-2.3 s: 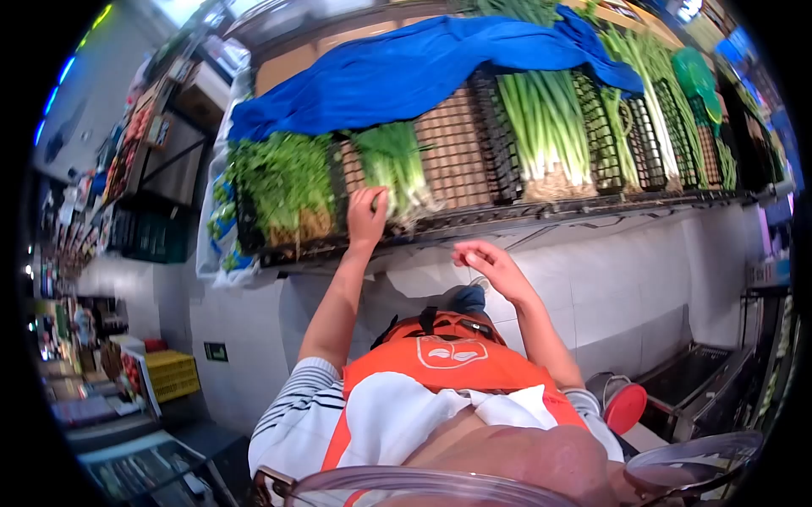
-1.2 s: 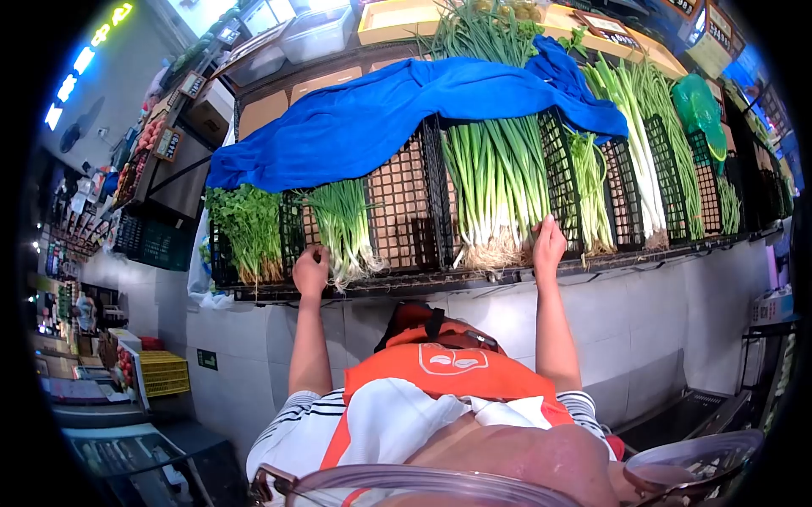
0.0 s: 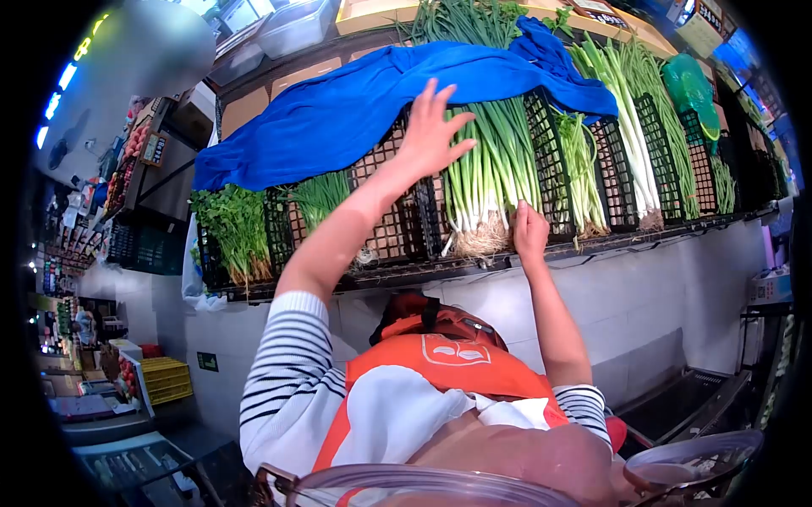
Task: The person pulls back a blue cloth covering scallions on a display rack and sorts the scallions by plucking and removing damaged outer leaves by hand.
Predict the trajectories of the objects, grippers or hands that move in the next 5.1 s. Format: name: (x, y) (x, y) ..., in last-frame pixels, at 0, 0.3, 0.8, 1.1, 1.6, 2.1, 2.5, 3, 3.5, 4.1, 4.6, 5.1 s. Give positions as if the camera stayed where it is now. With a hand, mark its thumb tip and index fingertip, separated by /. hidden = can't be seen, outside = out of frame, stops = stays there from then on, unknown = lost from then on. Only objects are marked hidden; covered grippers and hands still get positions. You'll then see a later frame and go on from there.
blue cloth: (381, 89) (400, 81) (345, 63) (322, 91) (367, 107) (373, 100) (365, 97) (273, 124) (307, 111) (308, 121) stops
single long scallion: hidden hidden hidden hidden hidden hidden hidden hidden hidden hidden (501, 147) (467, 164)
left hand: (473, 143)/(472, 117) (456, 103)/(451, 94) (269, 33)/(269, 28) (201, 94)/(203, 89) (321, 80)/(310, 77) (514, 92)/(493, 52) (510, 15)/(511, 15) (199, 58)/(201, 52) (225, 1)/outside (383, 151)/(380, 139) (397, 234)/(401, 225) (441, 205)/(454, 193)
right hand: (522, 203)/(517, 217) (527, 202)/(523, 216) (527, 203)/(523, 218) (529, 203)/(524, 218) (518, 201)/(517, 217) (524, 201)/(523, 217) (525, 201)/(524, 220) (519, 202)/(519, 218) (519, 203)/(519, 218) (520, 201)/(520, 215) (496, 171)/(510, 169) (497, 249)/(501, 225)

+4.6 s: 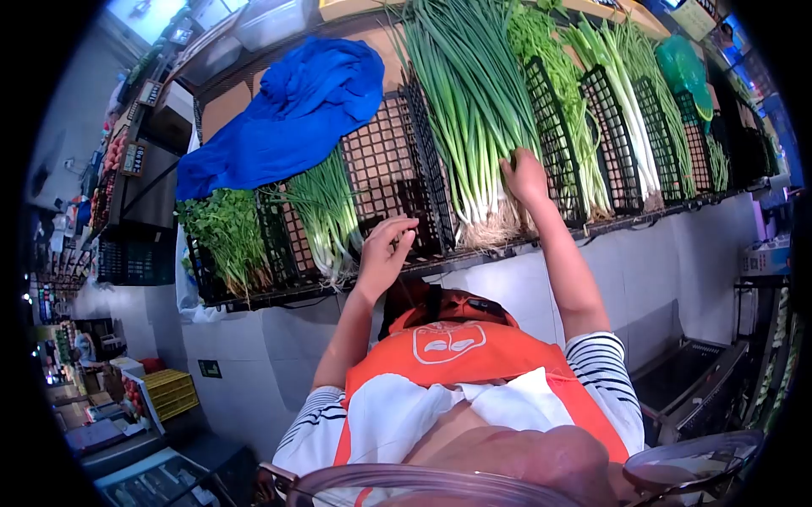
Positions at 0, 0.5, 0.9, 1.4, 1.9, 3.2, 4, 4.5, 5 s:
single long scallion: (507, 133) (483, 156) (491, 193) (521, 195) (508, 215) (517, 225) (523, 242) (430, 235) (418, 241)
torn scallion leaf scraps: hidden hidden hidden hidden hidden (635, 209) (647, 211) (653, 212) (614, 178)
left hand: (410, 234)/(413, 223) (461, 203)/(470, 188) (487, 147)/(498, 141) (536, 212)/(550, 205) (518, 233)/(531, 238) (522, 244)/(524, 258) (526, 256)/(522, 272) (441, 237)/(450, 254) (418, 241)/(433, 257)
right hand: (504, 158)/(517, 156) (518, 245)/(520, 220) (528, 316)/(531, 296) (574, 228)/(562, 213) (550, 225)/(553, 208) (618, 206)/(622, 189) (582, 169)/(595, 163) (679, 180)/(674, 168) (599, 166)/(583, 153)

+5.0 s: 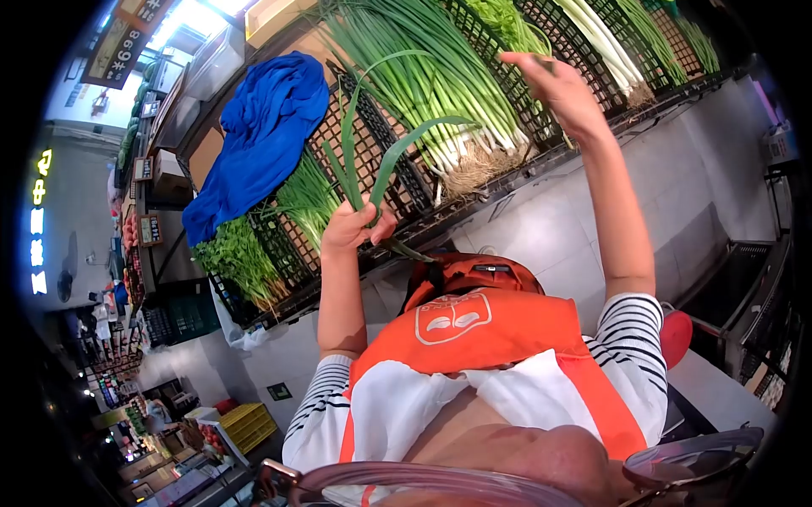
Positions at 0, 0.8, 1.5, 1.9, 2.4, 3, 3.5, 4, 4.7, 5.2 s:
single long scallion: (365, 205) (350, 212) (288, 227) (287, 229) (287, 232) (201, 197) (348, 91) (350, 99) (355, 107) (355, 107)
small bunch of long scallions: hidden hidden hidden hidden hidden hidden hidden (476, 78) (453, 77) (425, 99)
torn scallion leaf scraps: (548, 68) (533, 108) (522, 134) (486, 108) (413, 102) (518, 125) (528, 224) (502, 93) (498, 118) (501, 192)
left hand: (366, 206)/(386, 216) (347, 207)/(370, 219) (277, 217)/(294, 219) (278, 220)/(292, 220) (274, 228)/(290, 225) (92, 183)/(104, 148) (332, 75)/(311, 72) (358, 115)/(358, 117) (427, 103)/(419, 88) (446, 106)/(446, 95)
right hand: (521, 62)/(505, 59) outside (510, 100)/(503, 102) (464, 110)/(462, 95) (416, 100)/(415, 97) (513, 63)/(508, 73) (537, 183)/(529, 185) (489, 92)/(503, 88) (476, 122)/(483, 123) (484, 205)/(488, 184)

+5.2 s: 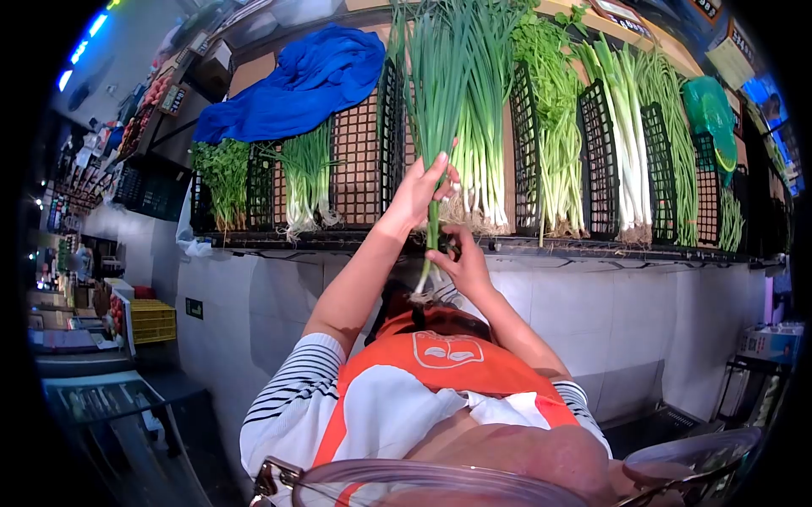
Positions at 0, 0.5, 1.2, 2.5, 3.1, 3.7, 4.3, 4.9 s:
small bunch of long scallions: (435, 139) (448, 197) (456, 234) (459, 252) (460, 253) (457, 253) (449, 248) (304, 156)
torn scallion leaf scraps: (452, 248) (607, 227) (571, 209) (622, 132) (614, 118) (618, 159) (622, 160) (617, 203)
left hand: (445, 155)/(455, 145) (431, 235)/(445, 227) (429, 271)/(441, 261) (414, 288)/(431, 280) (415, 291)/(432, 283) (409, 291)/(426, 285) (415, 284)/(431, 276) (287, 169)/(332, 147)
right hand: (431, 251)/(447, 236) (591, 210)/(589, 202) (570, 215)/(572, 202) (610, 136)/(606, 119) (613, 120)/(608, 118) (612, 164)/(596, 152) (619, 159)/(616, 159) (638, 160)/(632, 160)

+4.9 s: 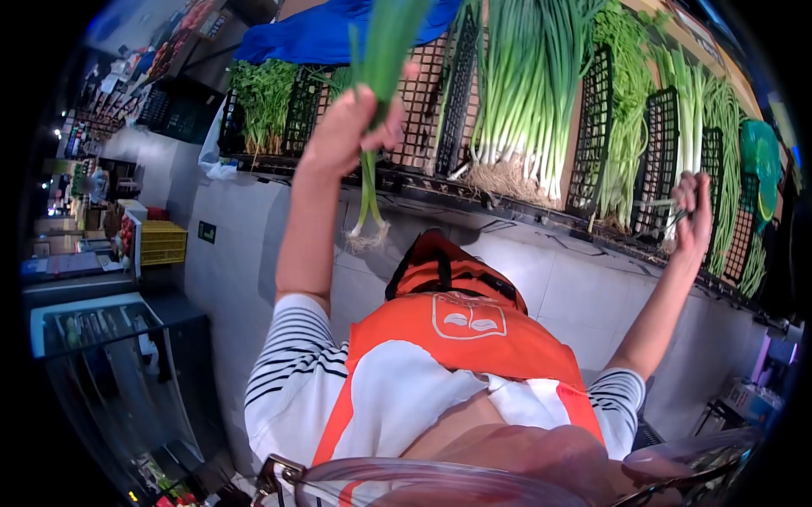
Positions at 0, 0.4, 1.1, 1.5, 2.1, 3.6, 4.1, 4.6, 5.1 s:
small bunch of long scallions: (381, 76) (379, 12) (446, 54) (439, 59) (452, 20) stops
small bunch of long scallions: hidden hidden hidden hidden hidden (527, 59) (416, 51) (404, 66) (397, 66)
torn scallion leaf scraps: (675, 213) (599, 217) (536, 181) (537, 173) (578, 154) (531, 130) (540, 145) (538, 121) hidden
left hand: (365, 83)/(416, 73) outside (457, 72)/(438, 48) (441, 123)/(432, 95) (431, 142)/(419, 129) (542, 61)/(548, 69) (392, 57)/(425, 72) (377, 72)/(412, 86) (368, 81)/(402, 88)
right hand: (704, 179)/(698, 177) (632, 190)/(630, 196) (570, 150)/(566, 156) (567, 141)/(562, 148) (565, 135)/(567, 147) (512, 108)/(517, 107) (523, 129)/(516, 126) (522, 104)/(534, 109) (481, 60)/(469, 42)

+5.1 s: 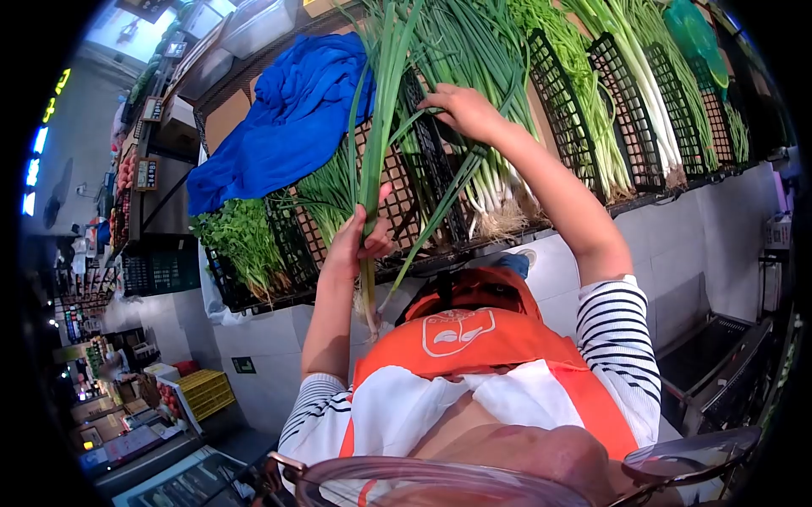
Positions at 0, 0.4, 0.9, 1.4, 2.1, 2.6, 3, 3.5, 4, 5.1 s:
small bunch of long scallions: (373, 171) (381, 168) (378, 166) (377, 166) (388, 170) (403, 189) (416, 190) (418, 186) (423, 179) (444, 181)
torn scallion leaf scraps: hidden hidden hidden hidden hidden (672, 20) (662, 94) (613, 60) (494, 29) (441, 16)
left hand: (357, 204)/(388, 189) (362, 207)/(394, 194) (362, 204)/(391, 193) (360, 207)/(389, 194) (367, 198)/(397, 191) (387, 226)/(395, 239) (397, 240)/(404, 223) (401, 248)/(407, 240) (402, 251)/(405, 237) (405, 255)/(401, 236)
right hand: (441, 116)/(421, 104) (432, 102)/(435, 91) (431, 42)/(431, 32) (443, 19)/(444, 4) (445, 22)/(448, 12) (696, 4)/outside (672, 60)/(664, 64) (608, 10)/(599, 20) (498, 28)/(477, 22) (435, 25)/(430, 15)

